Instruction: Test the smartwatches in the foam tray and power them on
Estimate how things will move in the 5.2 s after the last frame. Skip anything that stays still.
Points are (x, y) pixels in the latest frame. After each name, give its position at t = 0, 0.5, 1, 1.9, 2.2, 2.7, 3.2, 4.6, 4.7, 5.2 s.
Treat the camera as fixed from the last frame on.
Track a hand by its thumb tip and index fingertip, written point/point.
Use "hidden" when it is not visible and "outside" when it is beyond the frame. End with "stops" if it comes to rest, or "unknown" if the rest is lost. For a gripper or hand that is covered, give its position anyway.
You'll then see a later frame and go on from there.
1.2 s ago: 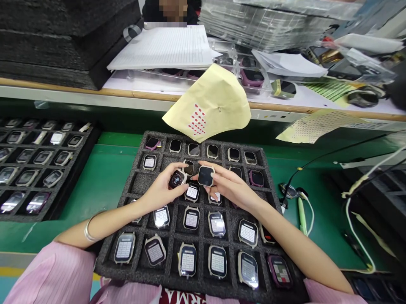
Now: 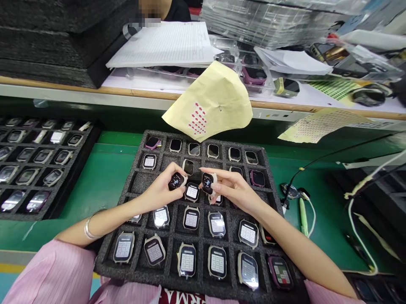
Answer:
silver-cased smartwatch: (176, 181) (177, 182) (177, 181) (185, 179) (185, 180) (185, 180) (181, 177) (177, 179) stops
silver-cased smartwatch: (209, 182) (208, 184) (209, 186) (210, 180) (211, 181) (209, 180) (211, 171) hidden hidden (209, 167)
silver-cased smartwatch: (188, 167) (188, 167) (188, 167) (188, 167) (188, 167) (188, 167) (188, 167) (197, 182) stops
left hand: (183, 187)/(185, 178) (183, 188)/(185, 178) (183, 187)/(184, 177) (184, 183)/(192, 166) (184, 185)/(192, 167) (186, 187)/(193, 169) (188, 186)/(190, 167) (187, 184)/(189, 167) (187, 184)/(189, 167) (184, 186)/(185, 178)
right hand: (211, 185)/(200, 168) (210, 186)/(199, 169) (210, 192)/(198, 172) (210, 183)/(203, 168) (212, 183)/(204, 165) (207, 192)/(203, 167) (206, 174)/(197, 164) (203, 180)/(192, 169) (203, 182)/(193, 170) (204, 184)/(195, 171)

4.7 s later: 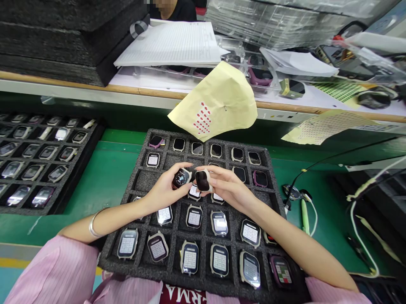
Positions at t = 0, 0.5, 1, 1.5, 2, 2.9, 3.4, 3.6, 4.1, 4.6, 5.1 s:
silver-cased smartwatch: (181, 177) (180, 180) (179, 175) (180, 176) (179, 177) (183, 172) (183, 171) (183, 171) (184, 173) (184, 174) (178, 168)
left hand: (191, 183)/(193, 166) (187, 185)/(189, 177) (186, 180)/(189, 172) (187, 182)/(189, 174) (185, 182)/(188, 173) (191, 175)/(191, 163) (185, 179)/(188, 159) (185, 179)/(188, 159) (194, 186)/(191, 160) (194, 187)/(191, 161) (187, 178)/(184, 155)
right hand: (208, 181)/(198, 169) (208, 183)/(200, 169) (208, 183)/(201, 169) (207, 185)/(199, 171) (208, 187)/(198, 172) (210, 176)/(198, 164) (211, 174)/(199, 161) (210, 175)/(198, 164) (210, 178)/(199, 163) (204, 185)/(199, 175) (200, 201)/(192, 171)

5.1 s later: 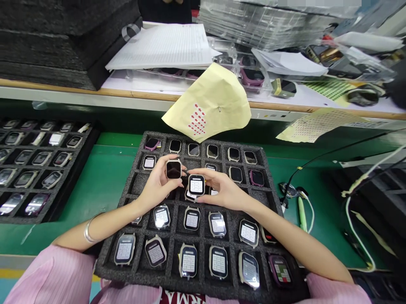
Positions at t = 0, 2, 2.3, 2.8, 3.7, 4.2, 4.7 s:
silver-cased smartwatch: (174, 170) (179, 182) (179, 182) (176, 185) (179, 189) (178, 188) (181, 179)
silver-cased smartwatch: (197, 185) (197, 170) stops
silver-cased smartwatch: (235, 174) (207, 175) (209, 183) (207, 184) (204, 185) (207, 186) (205, 182)
left hand: (183, 179)/(179, 157) (188, 190)/(189, 175) (186, 189)/(189, 177) (182, 190)/(186, 183) (183, 194)/(186, 185) (185, 193)/(185, 184) (190, 185)/(189, 166)
right hand: (196, 202)/(188, 172) (212, 176)/(203, 163) (215, 185)/(204, 171) (211, 187)/(201, 172) (205, 189)/(197, 174) (209, 194)/(198, 177) (209, 184)/(200, 172)

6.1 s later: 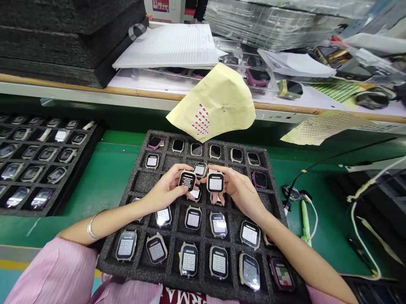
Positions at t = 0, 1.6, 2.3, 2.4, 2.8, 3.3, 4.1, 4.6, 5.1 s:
silver-cased smartwatch: (187, 180) (183, 178) (179, 178) (178, 178) (179, 179) (179, 180) (181, 181) (179, 179) (177, 176)
silver-cased smartwatch: (216, 182) (239, 174) stops
purple-cased smartwatch: (259, 180) (261, 180) (219, 172) (207, 173) (208, 181) (208, 184) (206, 186) (205, 185) (209, 184)
right hand: (227, 167)/(207, 166) (257, 175)/(258, 177) (221, 166)/(213, 157) (212, 169)/(203, 157) (213, 184)/(205, 169) (212, 188)/(202, 171) (207, 192)/(200, 175) (207, 192)/(199, 175) (210, 192)/(202, 173)

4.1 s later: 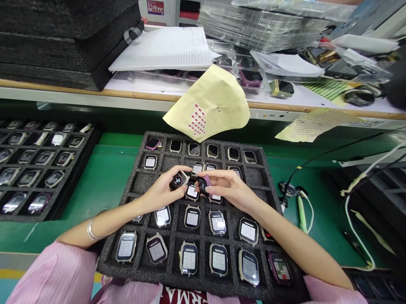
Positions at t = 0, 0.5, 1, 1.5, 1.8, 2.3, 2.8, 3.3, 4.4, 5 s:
purple-cased smartwatch: (204, 184) (203, 183) (206, 182) (204, 176) (204, 177) (207, 176) (206, 181) (207, 179) (206, 183) (207, 185)
right hand: (205, 190)/(197, 173) (204, 190)/(197, 174) (208, 190)/(200, 172) (208, 176)/(199, 164) (209, 179)/(199, 162) (208, 176)/(202, 163) (207, 186)/(201, 172) (209, 185)/(202, 170) (207, 189)/(200, 174) (208, 190)/(200, 175)

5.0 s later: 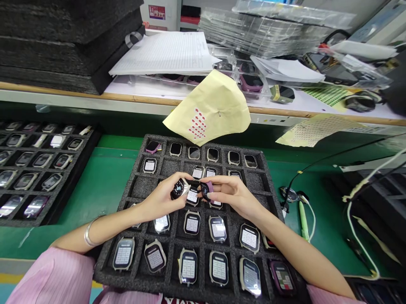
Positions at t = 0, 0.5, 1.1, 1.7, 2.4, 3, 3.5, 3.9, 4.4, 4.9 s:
silver-cased smartwatch: (180, 188) (180, 182) (185, 181) (185, 183) (184, 186) (179, 175) (171, 170) (167, 177) stops
purple-cased smartwatch: (207, 190) (206, 184) (209, 182) (210, 184) (210, 185) (235, 174) (257, 183) (258, 188) stops
purple-cased smartwatch: (152, 147) (152, 147) (152, 147) (152, 147) (152, 147) (152, 147) (152, 147) (152, 147) (151, 155) (153, 152)
left hand: (186, 193)/(193, 179) (189, 190)/(190, 171) (185, 185)/(191, 171) (186, 187)/(192, 173) (190, 186)/(193, 177) (185, 185)/(183, 158) (170, 167)/(169, 156) (150, 139)/(148, 137) (154, 148)/(149, 152) (160, 154)/(157, 146)
right hand: (207, 196)/(200, 180) (210, 186)/(200, 172) (210, 182)/(204, 168) (214, 177)/(204, 171) (219, 172)/(204, 172) (231, 182)/(231, 161) (257, 186)/(252, 171) (257, 154)/(249, 154) (248, 164)/(250, 162) (251, 158)/(253, 154)

